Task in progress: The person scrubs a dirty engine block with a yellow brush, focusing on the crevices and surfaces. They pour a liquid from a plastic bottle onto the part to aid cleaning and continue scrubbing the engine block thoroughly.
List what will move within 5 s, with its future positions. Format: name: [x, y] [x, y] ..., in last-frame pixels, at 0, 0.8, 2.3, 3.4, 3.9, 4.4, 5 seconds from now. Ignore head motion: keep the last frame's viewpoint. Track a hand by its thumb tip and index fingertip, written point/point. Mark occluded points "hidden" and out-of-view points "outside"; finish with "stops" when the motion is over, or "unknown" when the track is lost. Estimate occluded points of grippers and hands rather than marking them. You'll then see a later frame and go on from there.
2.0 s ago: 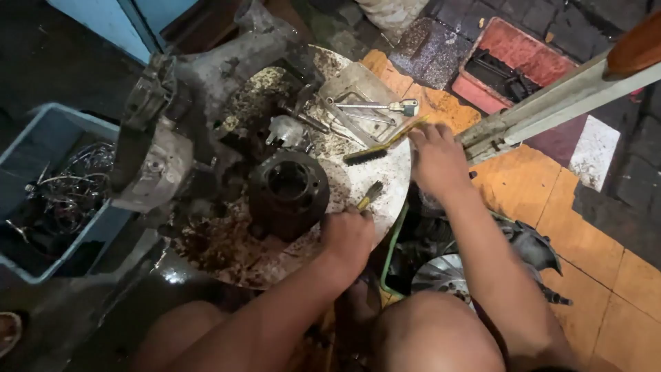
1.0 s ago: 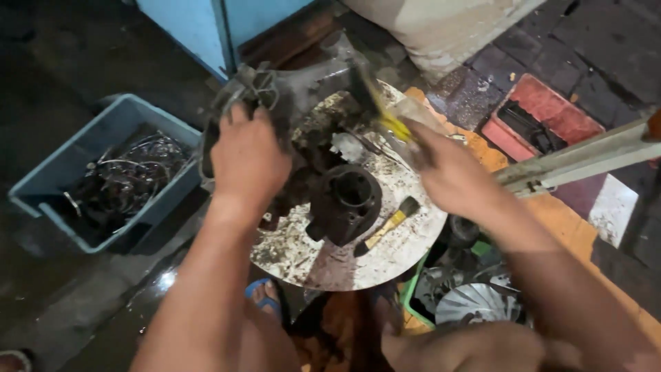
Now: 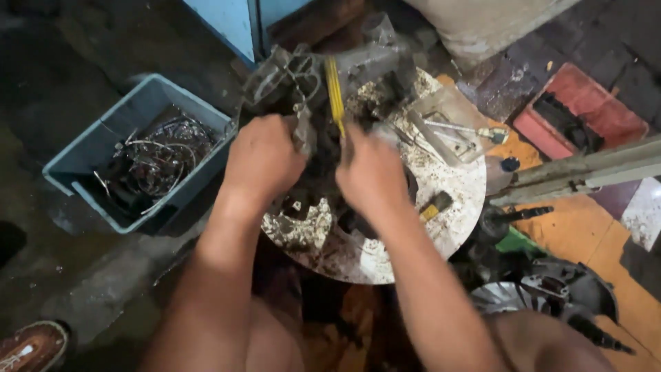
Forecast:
yellow wire brush: [338, 109] [314, 132] [332, 71] [381, 58] [435, 62] [406, 51] [406, 73]
left hand: [295, 154]/[294, 149] [293, 145]/[292, 143] [297, 150]/[292, 153] [299, 164]/[294, 127] [299, 167]/[291, 121] [299, 169]/[290, 120] [291, 174]/[288, 119]
right hand: [342, 149]/[343, 130] [323, 166]/[321, 141] [329, 100]/[330, 91] [402, 78]/[396, 70] [431, 106]/[435, 81] [392, 78]/[399, 67] [380, 109]/[396, 95]

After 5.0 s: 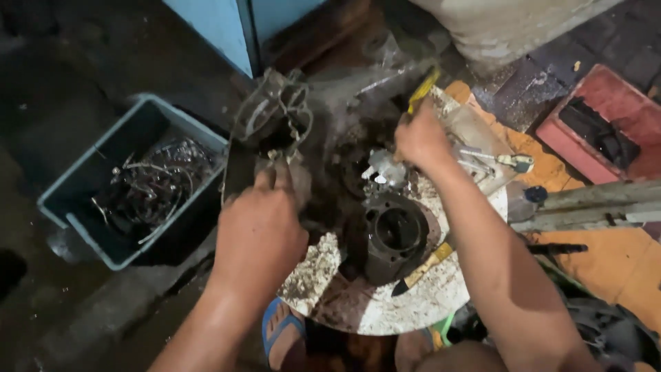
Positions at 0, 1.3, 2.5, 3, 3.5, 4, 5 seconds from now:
yellow wire brush: [416, 100] [364, 131] [339, 197] [343, 144] [333, 176] [324, 223] [325, 228]
dirty gray engine casing: [318, 139] [314, 142] [312, 153] [312, 156] [312, 151] stops
left hand: [284, 224]/[281, 161] [297, 222]/[287, 171] [297, 219]/[286, 199] [288, 220]/[291, 175] [282, 217]/[288, 169] [281, 218]/[287, 169] [282, 224]/[285, 175]
right hand: [387, 141]/[405, 123] [343, 153]/[365, 139] [326, 225]/[331, 191] [350, 154]/[351, 122] [321, 233]/[322, 199] [324, 233]/[317, 216] [330, 248]/[322, 226]

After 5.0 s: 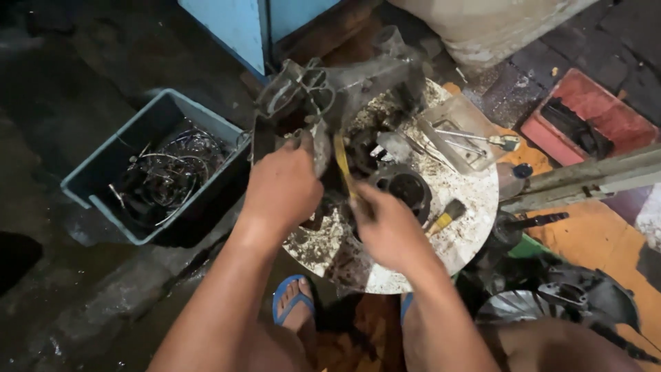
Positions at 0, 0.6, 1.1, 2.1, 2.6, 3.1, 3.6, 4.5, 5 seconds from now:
yellow wire brush: [347, 178] [344, 166] [362, 151] [351, 91] [360, 76] [375, 67] [351, 133] [349, 168] [342, 155]
right hand: [354, 192]/[343, 179] [342, 189]/[334, 183] [370, 141]/[357, 136] [340, 123]/[341, 104] [379, 109]/[368, 91] [371, 120]/[365, 100] [346, 157]/[344, 141] [365, 189]/[356, 178] [344, 169]/[338, 155]

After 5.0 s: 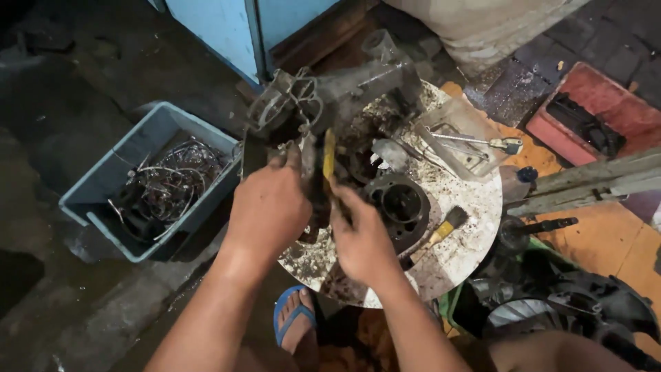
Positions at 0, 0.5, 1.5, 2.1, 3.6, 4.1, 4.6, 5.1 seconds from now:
yellow wire brush: [329, 170] [331, 168] [335, 112] [364, 76] [394, 80] [394, 72] [410, 76] [393, 104]
left hand: [291, 194]/[292, 155] [295, 195]/[293, 151] [286, 194]/[290, 151] [297, 195]/[295, 152] [299, 191]/[292, 160] [285, 196]/[289, 146] [282, 208]/[288, 148] [289, 209]/[292, 149]
right hand: [331, 186]/[325, 170] [338, 212]/[328, 184] [333, 159]/[332, 135] [387, 118]/[379, 96] [386, 96]/[392, 78] [381, 91]/[391, 62] [398, 86]/[411, 66] [382, 112]/[393, 95]

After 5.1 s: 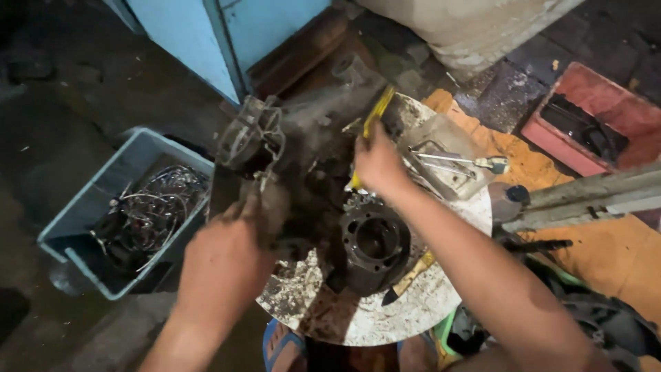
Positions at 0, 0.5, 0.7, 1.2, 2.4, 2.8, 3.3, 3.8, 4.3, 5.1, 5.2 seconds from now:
yellow wire brush: [371, 126] [378, 130] [388, 119] [371, 121] [382, 114] [357, 131] [362, 129] [376, 124] [370, 123] [361, 132] [380, 112]
left hand: [254, 253]/[258, 187] [259, 246]/[255, 181] [256, 241]/[256, 191] [264, 245]/[263, 200] [265, 244]/[260, 211] [260, 241]/[259, 201] [263, 237]/[264, 214] [261, 241]/[261, 211] [269, 240]/[257, 212] [260, 244]/[262, 204] [258, 244]/[258, 223]
right hand: [359, 136]/[372, 116] [369, 134]/[380, 118] [379, 123]/[384, 108] [358, 127]/[378, 104] [370, 121]/[390, 100] [341, 147]/[360, 116] [348, 141]/[372, 107] [361, 135]/[378, 108] [356, 132]/[379, 104] [344, 143]/[371, 108] [366, 121]/[386, 95]

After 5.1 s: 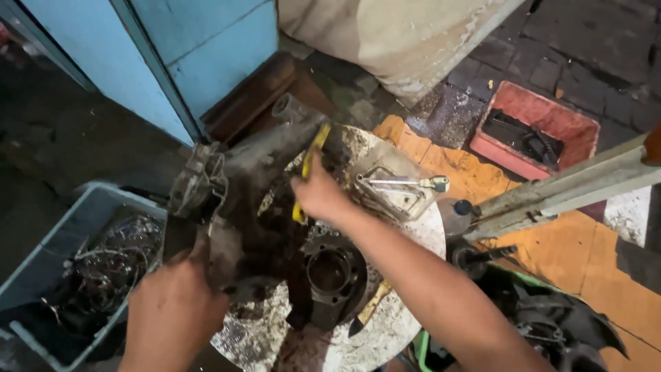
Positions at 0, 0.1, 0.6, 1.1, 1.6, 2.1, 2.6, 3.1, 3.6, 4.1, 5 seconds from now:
yellow wire brush: [309, 165] [323, 145] [316, 149] [311, 157] [308, 162] [310, 166] [306, 164] [323, 151] [322, 157] [361, 145] [245, 166]
left hand: [209, 291]/[210, 250] [207, 292]/[208, 269] [205, 289]/[209, 229] [199, 297]/[210, 238] [200, 291]/[213, 254] [199, 294]/[210, 247] [202, 289]/[213, 240] [201, 295]/[211, 246] [200, 292]/[208, 267] [205, 277]/[207, 229] [212, 285]/[214, 280]
right hand: [292, 178]/[316, 142] [310, 155]/[328, 129] [301, 161]/[318, 133] [297, 167]/[320, 135] [293, 168]/[320, 140] [293, 164]/[311, 146] [288, 171]/[315, 138] [309, 157]/[329, 134] [310, 170]/[328, 135] [352, 169]/[358, 138] [247, 192]/[252, 172]

